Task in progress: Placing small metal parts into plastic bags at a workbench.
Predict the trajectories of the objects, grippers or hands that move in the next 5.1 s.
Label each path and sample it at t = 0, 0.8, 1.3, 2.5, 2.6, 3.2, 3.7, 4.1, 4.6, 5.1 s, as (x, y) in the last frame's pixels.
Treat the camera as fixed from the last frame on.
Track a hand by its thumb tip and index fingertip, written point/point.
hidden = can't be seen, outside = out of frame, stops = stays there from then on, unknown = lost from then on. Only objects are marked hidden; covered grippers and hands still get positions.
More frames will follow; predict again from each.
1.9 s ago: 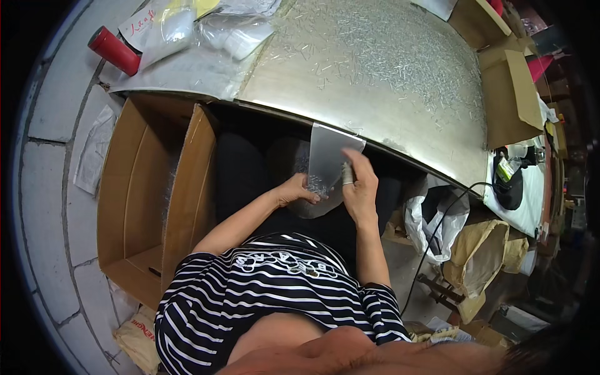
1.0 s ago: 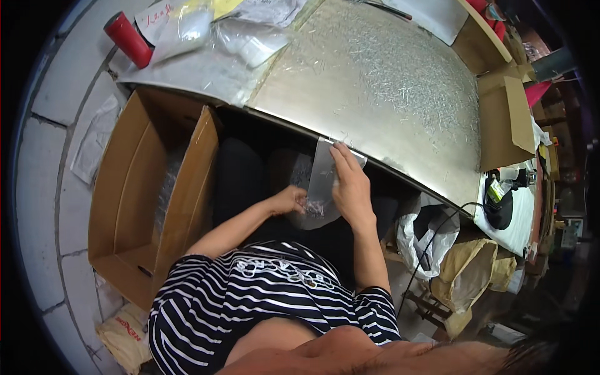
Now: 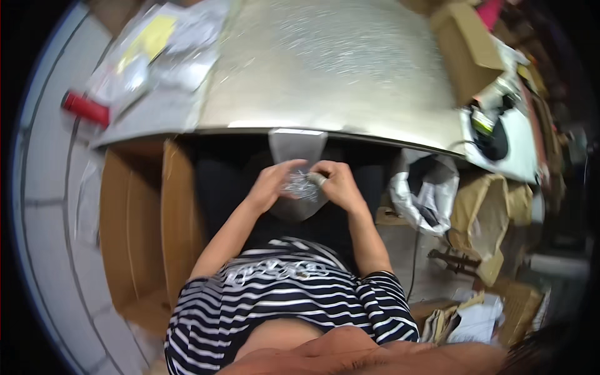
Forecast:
small clear plastic bag: (302, 186) (458, 113) (455, 117) stops
small clear plastic bag: hidden hidden (178, 78) (228, 117) (231, 119) (291, 208) (287, 190) (284, 204) (295, 197) (294, 197)
left hand: (286, 163)/(302, 161) (301, 184)/(308, 184) (219, 94)/(202, 76) (233, 120)/(233, 119) (234, 119)/(235, 120) (284, 203)/(277, 202) (285, 173)/(283, 168) (263, 169)/(285, 186) (289, 195)/(303, 182) (291, 208)/(299, 190)
right hand: (312, 176)/(312, 174) (463, 115)/(466, 114) (324, 82)/(310, 69) (327, 105)/(311, 92) (328, 110)/(313, 95) (304, 202)/(304, 200) (292, 78)/(296, 60) (303, 129)/(296, 117) (307, 123)/(303, 107) (321, 165)/(311, 150)

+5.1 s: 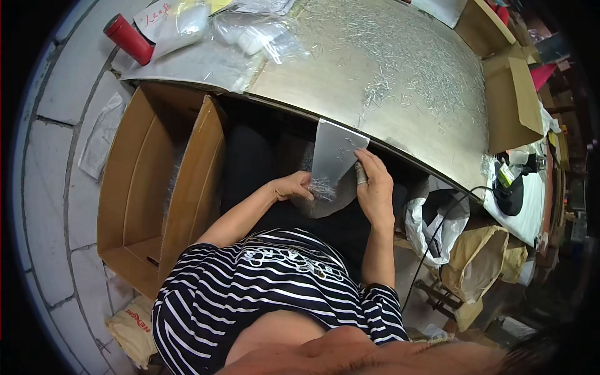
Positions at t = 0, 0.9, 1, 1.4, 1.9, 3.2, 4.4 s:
small clear plastic bag: (321, 189) (360, 172) (417, 167) (490, 165) (485, 162) stops
small clear plastic bag: hidden hidden hidden hidden (281, 47) (310, 204) (315, 186)
left hand: (313, 199)/(325, 184) (318, 155)/(331, 155) (320, 157)/(331, 158) (323, 179)/(329, 181) (292, 84)/(284, 60) (306, 194)/(303, 189) (298, 154)/(315, 171)
right hand: (362, 168)/(358, 151) (378, 170)/(378, 168) (430, 168)/(430, 167) (487, 155)/(486, 153) (425, 137)/(426, 127) (325, 203)/(326, 197) (348, 122)/(355, 102)

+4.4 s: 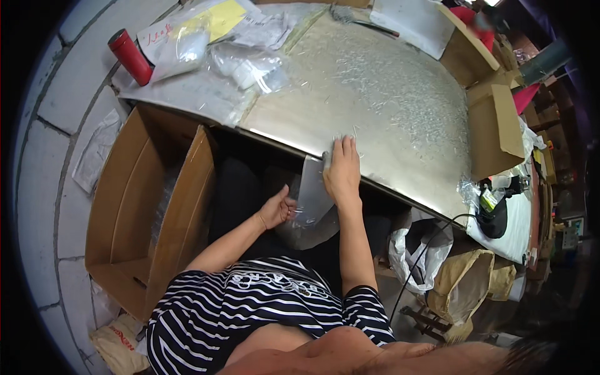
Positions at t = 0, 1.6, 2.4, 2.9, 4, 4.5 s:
small clear plastic bag: (301, 217) (298, 233) (310, 206) (317, 204) (469, 187) (466, 191)
left hand: (286, 185)/(302, 203) (304, 222)/(309, 227) (308, 212)/(314, 203) (311, 211)/(317, 203) (319, 207)/(325, 210) (331, 214)/(337, 217)
right hand: (334, 157)/(341, 137) (319, 215)/(314, 206) (332, 207)/(336, 191) (336, 195)/(335, 191) (465, 195)/(466, 190) (456, 147)/(464, 143)

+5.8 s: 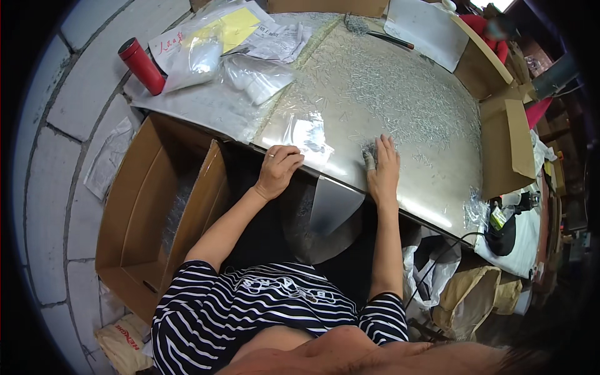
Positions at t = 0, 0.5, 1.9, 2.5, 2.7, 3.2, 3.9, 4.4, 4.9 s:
small clear plastic bag: (307, 137) (305, 112) (283, 118) (307, 207) (310, 236) (314, 233) (315, 238) (317, 238) (314, 231)
left hand: (298, 164)/(302, 155) (294, 122)/(292, 120) (297, 151)/(300, 144) (306, 195)/(308, 190) (314, 218)/(314, 216) (317, 220)/(316, 210) (317, 207)/(326, 216) (305, 210)/(320, 224) (306, 240)/(316, 231)
right hand: (369, 157)/(377, 140) (343, 189)/(340, 173) (297, 103)/(296, 101) (313, 193)/(316, 183) (319, 226)/(321, 219) (380, 192)/(378, 183) (375, 174)/(376, 153) (358, 192)/(358, 176) (347, 199)/(343, 179)

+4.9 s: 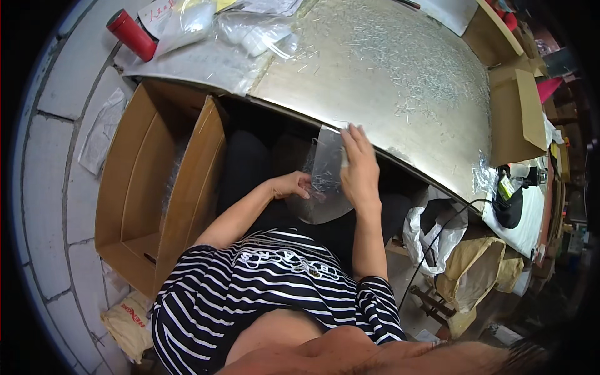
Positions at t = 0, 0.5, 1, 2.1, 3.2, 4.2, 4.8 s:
small clear plastic bag: (316, 190) (316, 197) (313, 211) (326, 179) (314, 181) (422, 164) (480, 172)
left hand: (308, 200)/(318, 190) (314, 201)/(323, 191) (316, 207)/(320, 208) (316, 181)/(322, 169) (310, 161)/(318, 164) (304, 165)/(315, 173) (313, 160)/(319, 159)
right hand: (350, 152)/(346, 131) (333, 199)/(325, 183) (323, 189)/(320, 180) (334, 161)/(335, 157) (332, 172)/(332, 173) (434, 162)/(434, 163) (476, 155)/(479, 151)

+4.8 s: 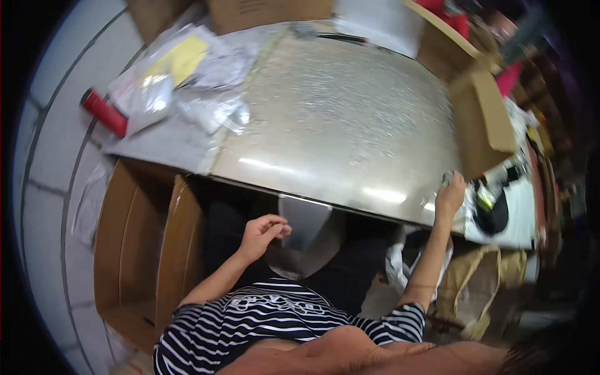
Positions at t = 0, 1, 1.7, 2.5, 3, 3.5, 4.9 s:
small clear plastic bag: hidden (261, 156) (292, 258) (289, 249) (288, 251) (297, 252) (454, 199)
left hand: (281, 224)/(287, 222) (258, 184)/(261, 171) (289, 244)/(289, 241) (291, 232)/(289, 231) (269, 216)/(290, 237) (294, 259)/(301, 247) (277, 210)/(281, 207)
right hand: (447, 178)/(450, 172) (351, 174)/(345, 149) (302, 247)/(299, 239) (339, 157)/(341, 143) (313, 204)/(308, 184) (320, 244)/(314, 232) (450, 206)/(452, 199)

